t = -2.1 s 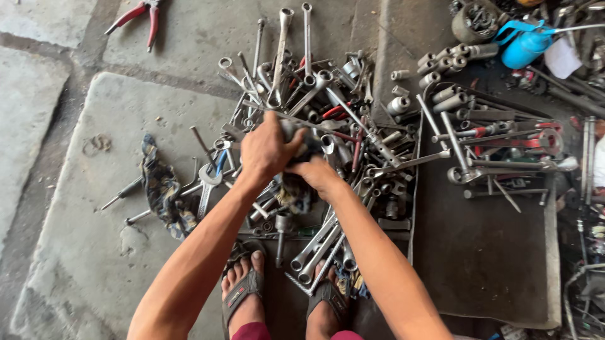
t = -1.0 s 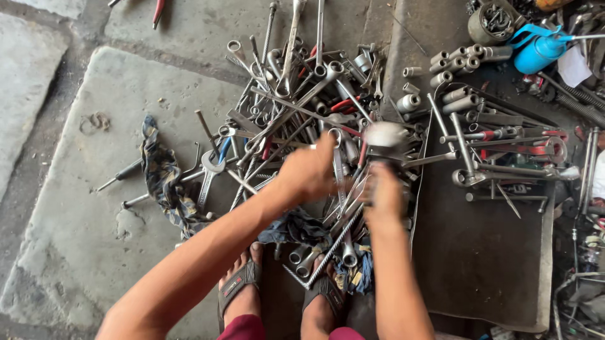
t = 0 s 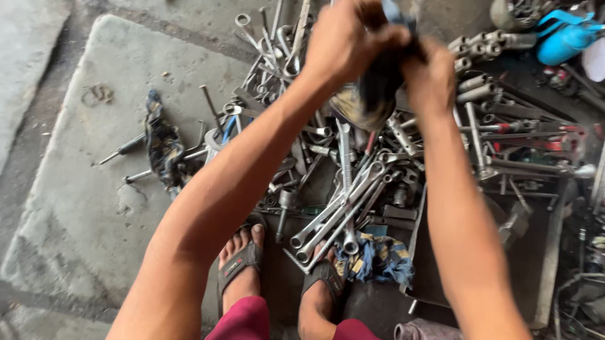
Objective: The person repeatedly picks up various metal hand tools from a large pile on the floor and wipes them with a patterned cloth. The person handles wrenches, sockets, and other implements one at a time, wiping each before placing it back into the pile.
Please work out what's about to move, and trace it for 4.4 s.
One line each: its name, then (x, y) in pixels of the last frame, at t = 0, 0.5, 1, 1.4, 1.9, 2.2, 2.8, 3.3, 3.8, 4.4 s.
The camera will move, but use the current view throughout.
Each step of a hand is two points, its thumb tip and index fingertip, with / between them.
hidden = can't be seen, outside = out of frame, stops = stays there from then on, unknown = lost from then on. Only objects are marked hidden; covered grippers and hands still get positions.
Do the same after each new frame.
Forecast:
blue and yellow patterned cloth: (376, 76) (365, 56) (356, 66) (400, 42) (429, 58) (434, 59) (415, 76) (422, 94) (435, 101) (473, 112)
long double ring spanner: (292, 89) (292, 89) (292, 89) (292, 89) (292, 89) (292, 89) (292, 89) (301, 80) (276, 66) (248, 64)
left hand: (398, 35)/(381, 23) (324, 12)/outside unknown
right hand: (405, 57)/(398, 44) outside (438, 42)/(402, 29) (454, 30)/(430, 22) (485, 69)/(456, 32) (489, 62)/(463, 29) (460, 76)/(442, 54) (468, 89)/(452, 69) (484, 101)/(467, 81) (524, 105)/(505, 83)

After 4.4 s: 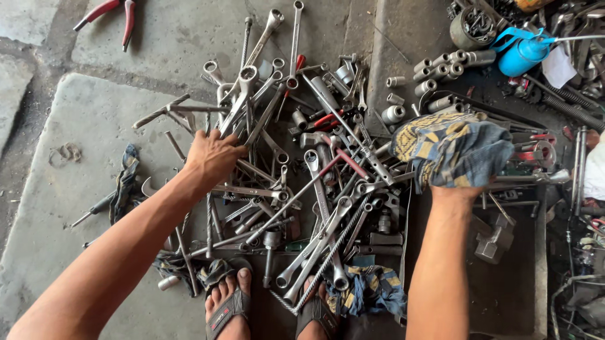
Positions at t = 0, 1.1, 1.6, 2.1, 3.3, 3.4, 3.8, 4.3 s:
blue and yellow patterned cloth: (452, 149) (279, 139) (285, 127) (277, 129) (285, 116) (291, 120) (264, 123) (213, 106)
flat steel spanner: hidden (354, 87) (368, 86) (300, 159) (301, 172) (304, 175) (295, 180) (318, 166)
long double ring spanner: (232, 115) hidden hidden (207, 177) stops
left hand: (229, 165)/(244, 152) (251, 108)/(269, 127) (255, 104)/(271, 94) (285, 131)/(304, 129) (292, 123)/(296, 120) (293, 125)/(297, 122) (256, 121)/(260, 117) (188, 87)/(207, 83)
right hand: (500, 138)/(480, 117) (348, 104)/(359, 105) (372, 117)/(374, 126) (300, 165)/(302, 163) (302, 181)/(304, 200) (305, 185)/(308, 209) (319, 195)/(324, 217) (332, 182)/(330, 205)

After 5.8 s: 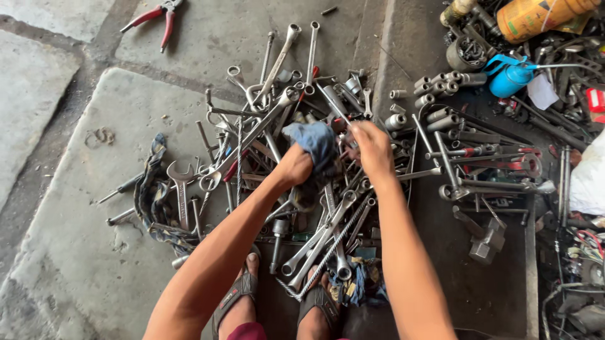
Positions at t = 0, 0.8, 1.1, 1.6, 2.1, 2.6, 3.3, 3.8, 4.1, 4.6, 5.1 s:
blue and yellow patterned cloth: (315, 149) (295, 124) (275, 121) (260, 91) (340, 78) (344, 75) (286, 107) (292, 101) (292, 102) (293, 111) (365, 110)
flat steel spanner: (342, 137) (330, 159) (440, 177) hidden hidden hidden hidden hidden hidden hidden hidden
red T-handle socket wrench: (329, 170) (329, 170) (329, 170) (329, 170) (329, 170) (329, 170) (329, 170) (329, 170) (325, 166) (306, 145) (283, 121)
left hand: (321, 145)/(330, 142) (291, 123)/(300, 122) (256, 109)/(263, 110) (246, 75)/(263, 73) (320, 48)/(323, 51) (303, 86)/(305, 65) (274, 101)/(278, 96) (282, 102)/(286, 98) (286, 107)/(289, 104) (278, 105)/(279, 100) (346, 103)/(354, 108)
right hand: (353, 133)/(345, 136) (352, 160)/(352, 164) (475, 195)/(475, 196) (499, 171)/(482, 164) (370, 85)/(369, 77) (417, 50)/(392, 39) (401, 140)/(397, 135) (380, 161)/(376, 152) (334, 167)/(338, 161) (318, 156)/(320, 145) (403, 109)/(398, 95)

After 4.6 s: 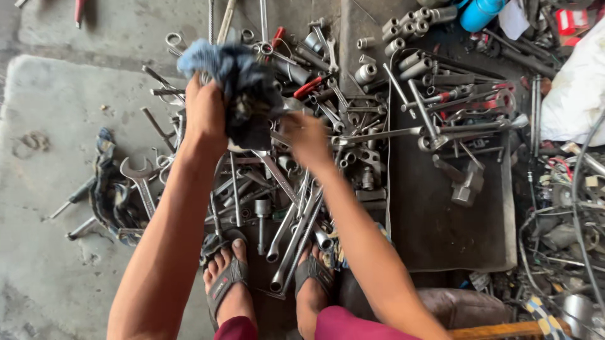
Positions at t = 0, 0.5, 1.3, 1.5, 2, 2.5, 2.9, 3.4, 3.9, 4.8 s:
blue and yellow patterned cloth: (236, 85) (323, 78) (295, 118) (273, 106) (273, 106) (273, 106) (272, 96) (275, 93) (311, 76) (409, 35)
blue and yellow checked rag: (353, 250) (353, 250) (353, 250) (360, 241) (334, 112) (302, 103) (299, 98) (301, 64) (338, 22) (423, 24)
dark flat metal bar: (372, 195) (372, 195) (372, 195) (372, 195) (372, 195) (365, 193) (343, 126) (321, 82) hidden hidden
red T-handle socket wrench: (268, 122) (232, 95) stops
left hand: (227, 72)/(228, 65) (306, 60)/(316, 65) (319, 150)/(307, 133) (331, 165)/(322, 147) (336, 121)/(339, 107) (302, 107)/(279, 86) (297, 124)/(289, 94) (294, 36)/(289, 40) (298, 15)/(296, 5) (315, 79)/(298, 52)
right hand: (285, 124)/(286, 111) (372, 61)/(365, 44) (357, 232)/(362, 210) (352, 245)/(350, 230) (383, 120)/(379, 88) (365, 202)/(364, 189) (350, 120)/(347, 111) (312, 93)/(315, 76) outside (443, 37)/(428, 25)

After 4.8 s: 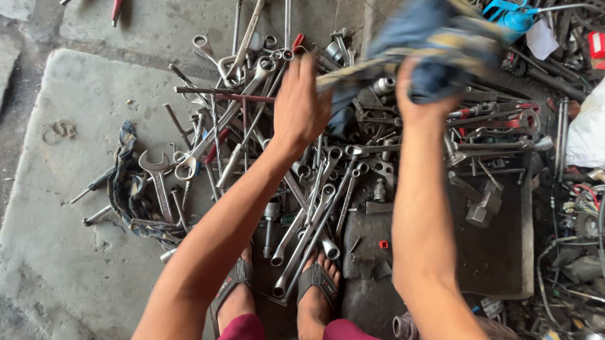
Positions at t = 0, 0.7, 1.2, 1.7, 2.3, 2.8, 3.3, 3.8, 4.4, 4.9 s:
blue and yellow patterned cloth: (430, 57) (358, 99) (310, 131) (318, 119) (321, 102) (322, 112) (305, 138) (315, 128) (330, 163) (342, 158)
blue and yellow checked rag: (444, 45) (362, 111) (328, 134) (320, 135) (342, 119) (334, 144) (330, 158) (338, 132) (321, 162) (350, 177)
dark flat metal bar: hidden hidden hidden hidden hidden hidden (302, 117) (271, 86) (321, 97) (476, 186)
left hand: (332, 93)/(317, 67) (348, 79)/(348, 69) (303, 87)/(296, 93) (302, 110)/(299, 109) (323, 125)/(310, 126) (295, 116)/(298, 111) (295, 99)/(298, 96) (238, 55)/(245, 58) (303, 66)/(302, 64) (327, 175)/(330, 135)
right hand: (462, 58)/(448, 45) (355, 100)/(350, 96) (308, 140)/(309, 133) (329, 122)/(323, 120) (344, 89)/(337, 89) (318, 113)/(312, 116) (323, 117)/(317, 122) (322, 114)/(320, 122) (340, 94)/(338, 88) (482, 171)/(481, 175)

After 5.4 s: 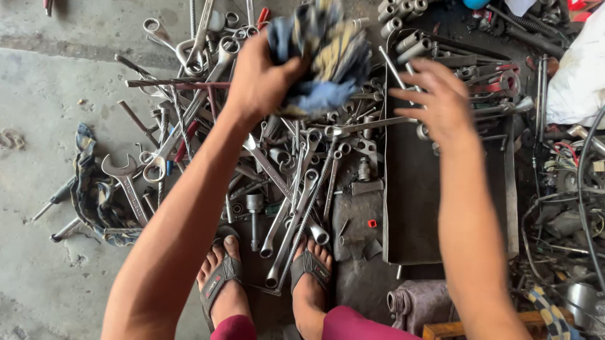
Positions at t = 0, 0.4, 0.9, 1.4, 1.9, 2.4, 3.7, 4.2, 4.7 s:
blue and yellow patterned cloth: (320, 66) (312, 25) (222, 32) (262, 62) (301, 105) (290, 101) (244, 82) (244, 68) (254, 108)
short steel hand tool: hidden hidden hidden (309, 83) (312, 85) (315, 87) (273, 83) (280, 98) (275, 132)
left hand: (302, 66)/(301, 53) outside (214, 32)/(233, 38) (251, 80)/(253, 46) (308, 112)/(308, 82) (274, 83)/(283, 78) (244, 74)/(282, 82) (257, 79)/(252, 72) (263, 94)/(270, 98)
right hand: (431, 79)/(419, 68) outside (315, 107)/(301, 94) (318, 76)/(319, 78) (321, 70)/(303, 82) (318, 86)/(321, 94) (280, 99)/(287, 97) (277, 109)/(282, 112) (282, 137)/(293, 145)

